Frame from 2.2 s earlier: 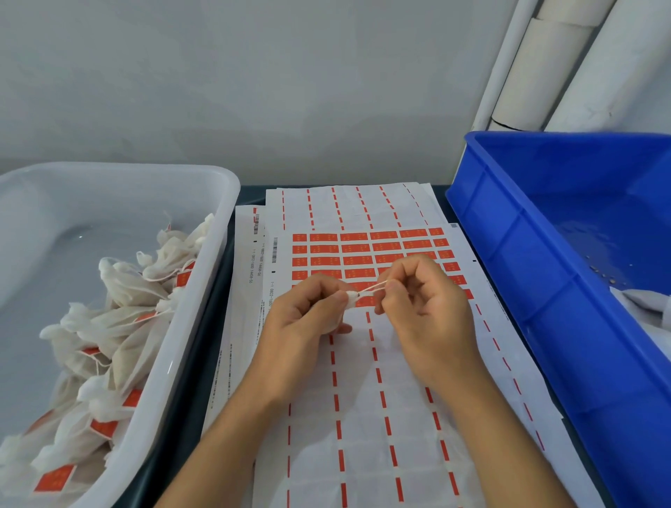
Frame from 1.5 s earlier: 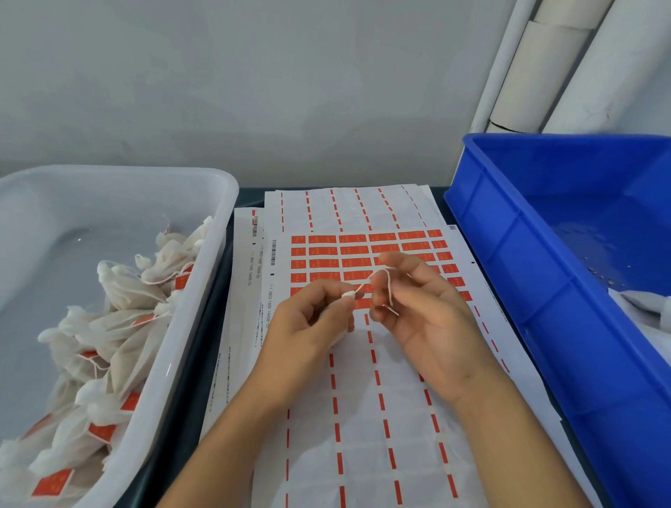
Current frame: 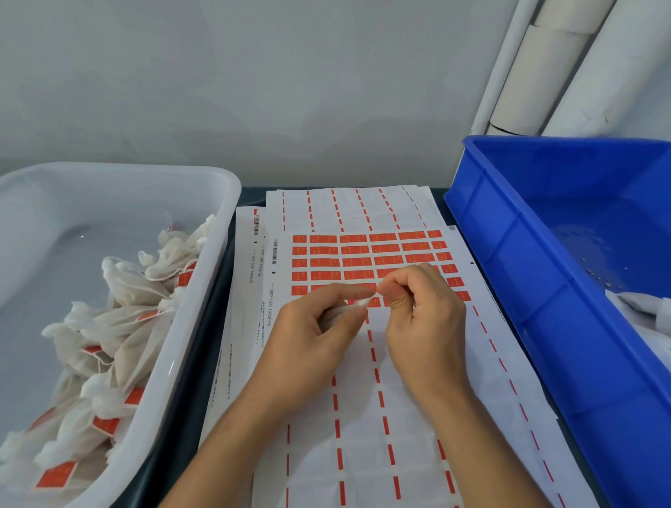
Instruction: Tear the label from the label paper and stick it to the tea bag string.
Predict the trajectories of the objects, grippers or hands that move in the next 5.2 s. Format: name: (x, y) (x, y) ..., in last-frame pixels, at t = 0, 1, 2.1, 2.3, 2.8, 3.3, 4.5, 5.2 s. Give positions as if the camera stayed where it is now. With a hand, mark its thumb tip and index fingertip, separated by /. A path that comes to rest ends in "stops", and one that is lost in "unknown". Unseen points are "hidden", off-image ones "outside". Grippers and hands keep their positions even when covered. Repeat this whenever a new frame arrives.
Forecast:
white tea bag with string: (333, 315) (288, 297) (279, 304) hidden hidden hidden hidden hidden
sheet of red labels: (377, 361) (377, 361) (377, 361) (377, 361) (377, 361) (373, 340) (360, 336) (359, 331)
left hand: (361, 303)/(373, 289) (268, 258)/(278, 259) (247, 276)/(262, 282) (250, 277)/(264, 283) (254, 279)/(267, 283) (252, 276)/(268, 280) (259, 265)/(268, 283) (261, 263)/(274, 279)
right hand: (386, 281)/(380, 285) (337, 308)/(363, 285) (277, 292)/(322, 283) (280, 291)/(320, 280) (288, 287)/(313, 281) (302, 284)/(312, 294) (300, 291)/(292, 266) (288, 295)/(315, 302)

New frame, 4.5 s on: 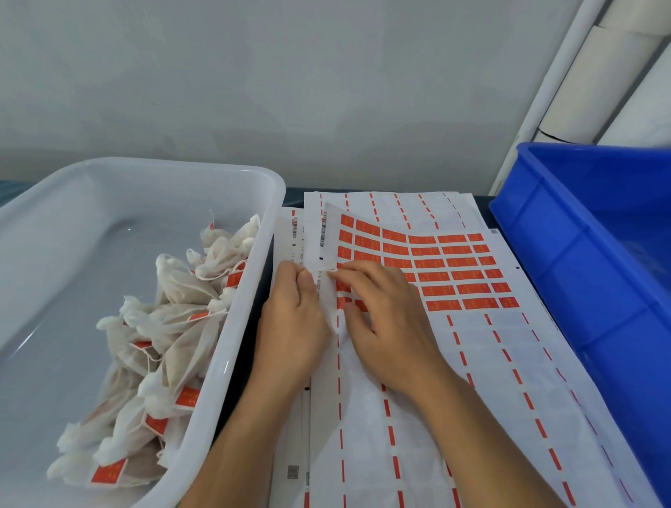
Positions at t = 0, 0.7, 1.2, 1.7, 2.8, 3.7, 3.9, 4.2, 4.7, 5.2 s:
red label sticker: (348, 304) (352, 302) (354, 300) stops
left hand: (303, 269)/(312, 288) (307, 267)/(319, 284) (316, 267)/(326, 288) (315, 267)/(327, 286) (316, 268)/(328, 289) (320, 262)/(335, 271) (335, 270)/(346, 281) (313, 260)/(327, 275) (309, 263)/(325, 276) (318, 265)/(336, 277)
right hand: (343, 298)/(335, 271) (333, 302)/(360, 310) (345, 292)/(357, 310) (340, 297)/(360, 304) (345, 289)/(366, 309) (356, 297)/(365, 318) (355, 300)/(362, 318) (352, 299)/(358, 312) (346, 294)/(362, 316) (352, 297)/(367, 320)

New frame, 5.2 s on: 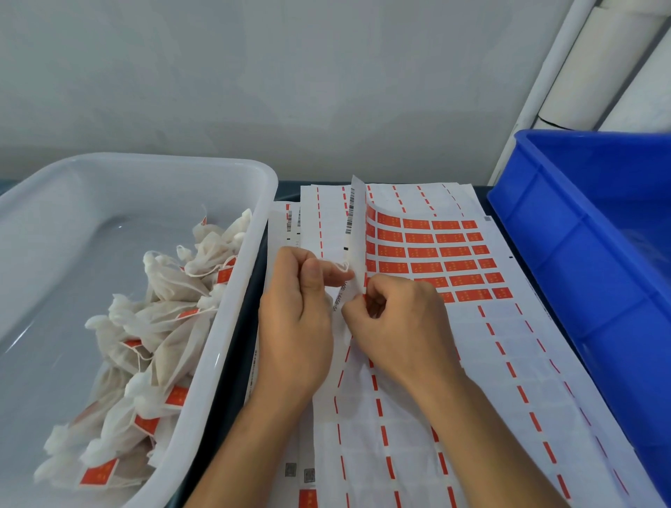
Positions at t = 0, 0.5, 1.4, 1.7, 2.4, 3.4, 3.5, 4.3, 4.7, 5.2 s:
white tea bag with string: hidden hidden hidden hidden (324, 287) (390, 323) (386, 329) (363, 317) (356, 314) (354, 312)
red label sticker: (355, 295) (356, 295) (352, 290) (357, 292) (398, 236) (415, 262) (418, 262) (439, 255) (440, 258) (439, 270)
sheet of red labels: (429, 352) (428, 353) (428, 353) (429, 353) (414, 355) stops
left hand: (310, 260)/(329, 271) (309, 257)/(323, 273) (308, 256)/(322, 270) (307, 261)/(317, 277) (318, 253)/(323, 265) (394, 288)/(402, 299) (390, 290)/(399, 301) (401, 299)/(404, 309) (393, 293)/(403, 304) (389, 290)/(401, 303)
right hand: (347, 292)/(362, 315) (353, 294)/(354, 309) (347, 286)/(350, 299) (358, 282)/(361, 295) (411, 229)/(403, 228) (408, 304)/(423, 261) (411, 302)/(426, 263) (429, 296)/(447, 254) (432, 296)/(447, 253) (458, 270)/(465, 246)

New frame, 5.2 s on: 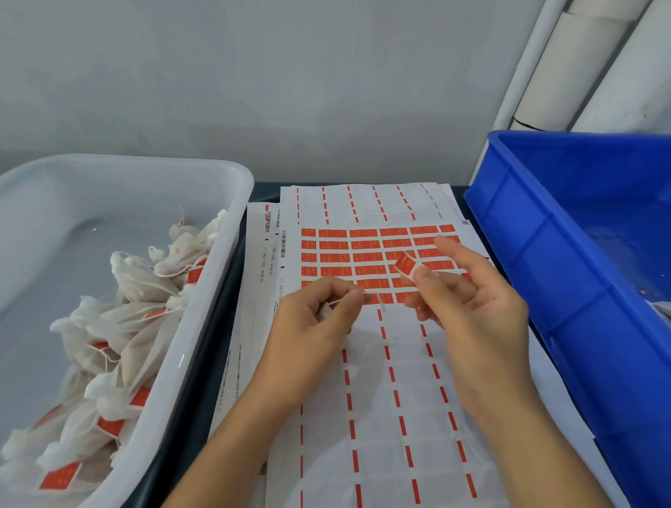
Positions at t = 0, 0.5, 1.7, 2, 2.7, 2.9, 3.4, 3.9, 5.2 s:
white tea bag with string: (326, 311) (325, 310) (330, 317) (330, 318) (322, 312) (319, 312) (326, 315) (329, 314) (336, 330)
red label sticker: (408, 267) (405, 269) (380, 297) (380, 298) (367, 294) (365, 300) (368, 303) (370, 303) (373, 307)
left hand: (361, 289)/(372, 301) (358, 285)/(369, 296) (363, 293)/(379, 301) (364, 295)/(378, 307) (360, 292)/(368, 307) (361, 293)/(368, 310) (365, 297)/(367, 311) (366, 298)/(371, 310) (384, 313)/(379, 296)
right hand: (425, 267)/(433, 244) (419, 281)/(412, 266) (392, 298)/(381, 286) (388, 296)/(382, 288) (416, 280)/(403, 267) (384, 303)/(370, 281) (383, 307)/(376, 311) (382, 303)/(377, 302) (391, 308)/(385, 310)

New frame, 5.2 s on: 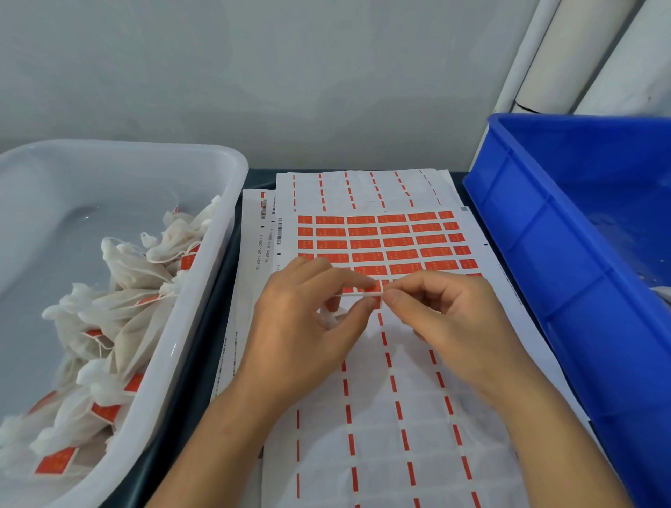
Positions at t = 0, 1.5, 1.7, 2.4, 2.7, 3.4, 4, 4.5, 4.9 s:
red label sticker: (369, 292) (375, 300) (375, 300) (376, 301) (372, 303) (378, 305) (377, 307) (373, 310) (376, 299)
left hand: (380, 298)/(375, 282) (368, 290)/(370, 294) (367, 291)/(369, 295) (368, 289)/(372, 299) (360, 288)/(365, 299) (372, 293)/(372, 302) (370, 301)/(370, 305) stops
right hand: (387, 293)/(381, 296) (386, 283)/(384, 286) (386, 282)/(384, 284) (385, 285)/(378, 280) (377, 294)/(372, 288) (381, 292)/(376, 294) (377, 298)/(376, 299) (378, 303)/(375, 303) (384, 292)/(379, 294)

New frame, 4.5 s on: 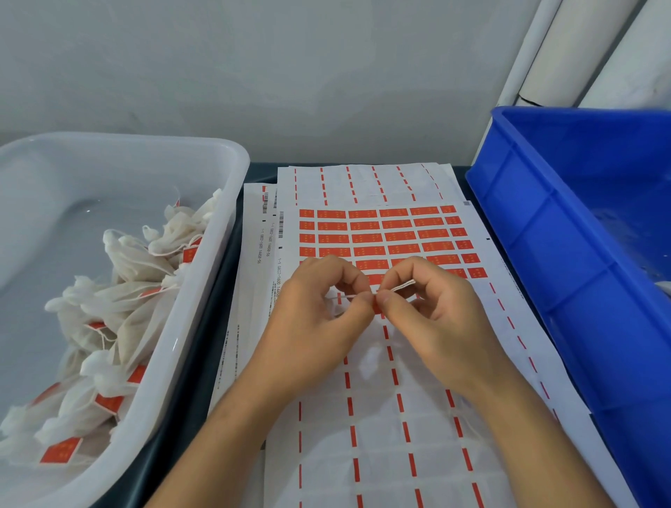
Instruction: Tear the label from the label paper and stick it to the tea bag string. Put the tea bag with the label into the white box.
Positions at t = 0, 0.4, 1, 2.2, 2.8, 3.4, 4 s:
white tea bag with string: (335, 307) (334, 308) (330, 303) (317, 313) (139, 160) (164, 187) (185, 210)
red label sticker: (375, 303) (378, 291) (376, 290) (337, 296) hidden hidden (205, 205)
left hand: (368, 294)/(371, 299) (372, 296)/(370, 301) (369, 285)/(370, 290) (338, 301)/(328, 307) (130, 159)/(137, 164) (221, 175)/(218, 162) (416, 277)/(420, 278)
right hand: (380, 296)/(377, 296) (387, 284)/(381, 287) (380, 285)/(377, 289) (339, 306)/(339, 295) (172, 198)/(149, 162) (255, 190)/(255, 207) (432, 296)/(416, 296)

